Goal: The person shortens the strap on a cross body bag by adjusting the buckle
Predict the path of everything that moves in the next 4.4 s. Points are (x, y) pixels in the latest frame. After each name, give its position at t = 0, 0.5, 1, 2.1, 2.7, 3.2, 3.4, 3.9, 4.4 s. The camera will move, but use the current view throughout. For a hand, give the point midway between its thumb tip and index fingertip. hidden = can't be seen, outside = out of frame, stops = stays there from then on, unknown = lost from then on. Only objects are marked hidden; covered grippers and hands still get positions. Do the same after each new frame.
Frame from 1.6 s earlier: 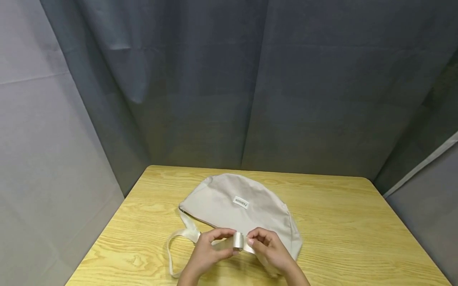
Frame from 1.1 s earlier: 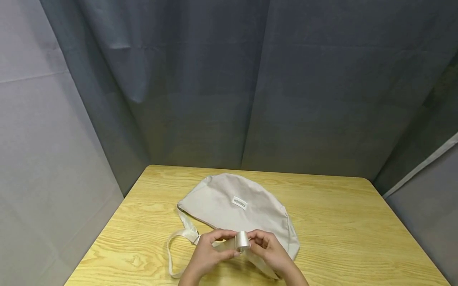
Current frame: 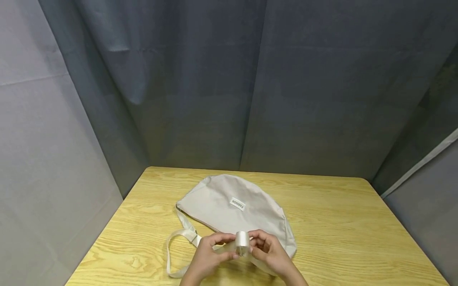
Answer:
left hand: (244, 243) (244, 244) (244, 244) (243, 247) (240, 247) (226, 244) (232, 244) (243, 244) (236, 242)

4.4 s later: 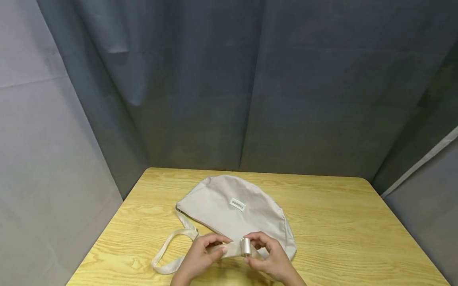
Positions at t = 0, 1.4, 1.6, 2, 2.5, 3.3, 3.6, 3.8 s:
left hand: (236, 242) (228, 246) (229, 247) (223, 243) (211, 234) (196, 218) (194, 214) (193, 214)
right hand: (252, 246) (260, 257) (264, 257) (267, 253) (263, 252) (262, 266) (268, 259) (268, 257)

